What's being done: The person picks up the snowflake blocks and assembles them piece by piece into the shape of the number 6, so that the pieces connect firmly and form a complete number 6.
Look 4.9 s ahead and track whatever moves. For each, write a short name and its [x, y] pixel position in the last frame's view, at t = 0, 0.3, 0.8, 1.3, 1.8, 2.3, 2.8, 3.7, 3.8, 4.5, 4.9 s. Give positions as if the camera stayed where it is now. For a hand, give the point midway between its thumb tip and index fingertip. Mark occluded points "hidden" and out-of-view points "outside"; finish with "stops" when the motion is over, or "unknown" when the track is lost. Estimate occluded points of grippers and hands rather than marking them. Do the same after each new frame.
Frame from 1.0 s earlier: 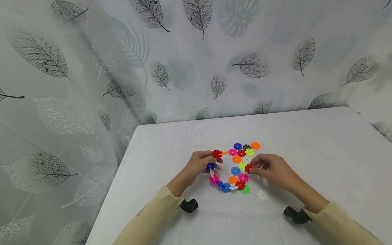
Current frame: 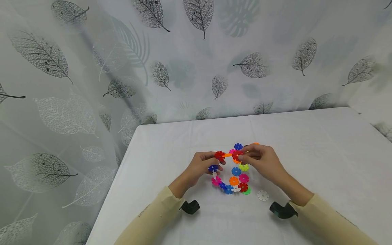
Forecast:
red snowflake block: [236, 156] [236, 156] [236, 155] [236, 155] [235, 156] [234, 157] [234, 157] [222, 149] [221, 148] [217, 146] [218, 146]
left hand: [224, 158] [225, 157] [227, 159] [227, 159] [230, 161] [231, 161] [234, 158] [222, 149] [221, 148] [217, 145] [217, 145]
right hand: [241, 156] [241, 156] [241, 155] [240, 154] [240, 157] [239, 158] [240, 157] [261, 150] [262, 153] [259, 179] [261, 195]

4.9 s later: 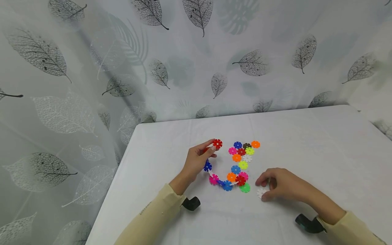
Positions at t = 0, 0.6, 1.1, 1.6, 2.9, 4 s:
chain of linked snowflake blocks: [214, 179] [214, 179] [222, 175] [231, 170] [234, 166] [225, 165]
red snowflake block: [217, 144] [217, 143] [218, 141] [220, 141] [223, 143] [207, 140]
white snowflake block: [262, 193] [262, 194] [248, 157] [237, 143] [232, 142] [213, 137]
left hand: [217, 143] [216, 144] [217, 141] [219, 143] [223, 145] [209, 140]
right hand: [260, 193] [262, 191] [251, 155] [241, 140] [236, 141] [251, 130]

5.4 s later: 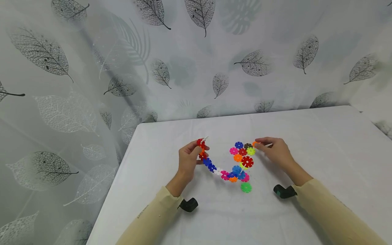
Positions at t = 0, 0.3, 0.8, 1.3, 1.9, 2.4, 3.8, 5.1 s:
chain of linked snowflake blocks: [225, 175] [225, 177] [229, 171] [231, 172] [232, 175] [234, 176] [236, 179] [239, 179]
red snowflake block: [201, 143] [202, 145] [203, 146] [206, 147] [210, 150] [213, 151] [216, 153] [216, 154]
white snowflake block: [205, 139] [206, 141] [207, 143] [212, 143] [216, 146] [219, 147] [223, 149] hidden
yellow snowflake block: [251, 151] [251, 151] [252, 150] [253, 146] [246, 143] [233, 145] [230, 144] [228, 147]
left hand: [205, 144] [206, 146] [208, 147] [211, 147] [217, 149] [221, 150] [224, 152] [228, 150]
right hand: [258, 143] [255, 149] [254, 152] [258, 146] [250, 142] [237, 145] [233, 145] [235, 147]

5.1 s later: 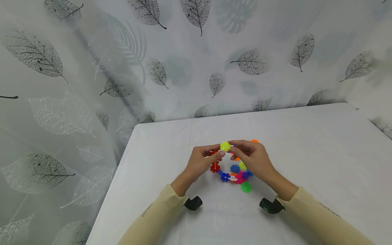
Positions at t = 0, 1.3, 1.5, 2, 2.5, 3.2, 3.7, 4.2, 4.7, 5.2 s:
chain of linked snowflake blocks: [237, 178] [224, 168] [224, 166] [224, 161] [225, 160] [229, 161] stops
yellow snowflake block: [225, 146] [203, 137] [202, 136] [201, 135] [201, 135] [208, 137] [211, 139] [214, 140] stops
white snowflake block: [249, 159] [249, 159] [249, 159] [249, 159] [249, 161] [232, 147] [226, 139] stops
left hand: [225, 149] [203, 138] [202, 137] [201, 137] [201, 136] [209, 139] [212, 141] [214, 141] stops
right hand: [232, 146] [255, 143] [252, 154] [250, 161] [253, 161] [234, 146] [229, 138] [228, 135] stops

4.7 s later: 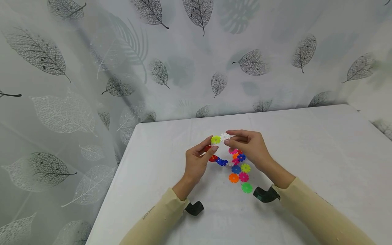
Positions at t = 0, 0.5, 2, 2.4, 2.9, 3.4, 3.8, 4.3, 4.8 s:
yellow snowflake block: [216, 140] [217, 141] [204, 140] [203, 139] [203, 139] [203, 140] [204, 142] [206, 142] [208, 143]
white snowflake block: [225, 137] [225, 139] hidden hidden hidden hidden [210, 138] [213, 138] [215, 139]
orange snowflake block: [255, 144] [255, 144] [255, 144] [255, 144] [255, 144] [255, 144] [257, 145] [248, 138] [228, 137]
left hand: [216, 142] [217, 143] [208, 139] [206, 139] [207, 139] [207, 142] [209, 144] [212, 145] [213, 146]
right hand: [228, 136] [228, 138] [269, 118] [275, 124] [268, 133] [258, 144] [258, 146] [251, 137] [232, 137]

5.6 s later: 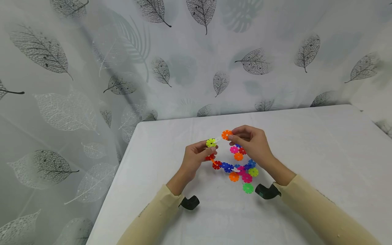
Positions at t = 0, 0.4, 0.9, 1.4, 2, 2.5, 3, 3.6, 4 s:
yellow snowflake block: [211, 143] [212, 143] [212, 143] [213, 143] [215, 144] [215, 143] [212, 137] stops
white snowflake block: [219, 140] [220, 140] [220, 140] [221, 141] [222, 142] [222, 142] [218, 133] stops
orange snowflake block: [227, 135] [228, 136] [227, 137] [228, 137] [229, 138] [228, 139] [225, 131] [220, 129] [223, 130]
left hand: [216, 145] [218, 143] [220, 144] [222, 144] [224, 146] [224, 145] [220, 135] stops
right hand: [231, 135] [233, 137] [233, 138] [233, 139] [234, 140] [232, 140] [232, 131] [237, 129] [237, 131]

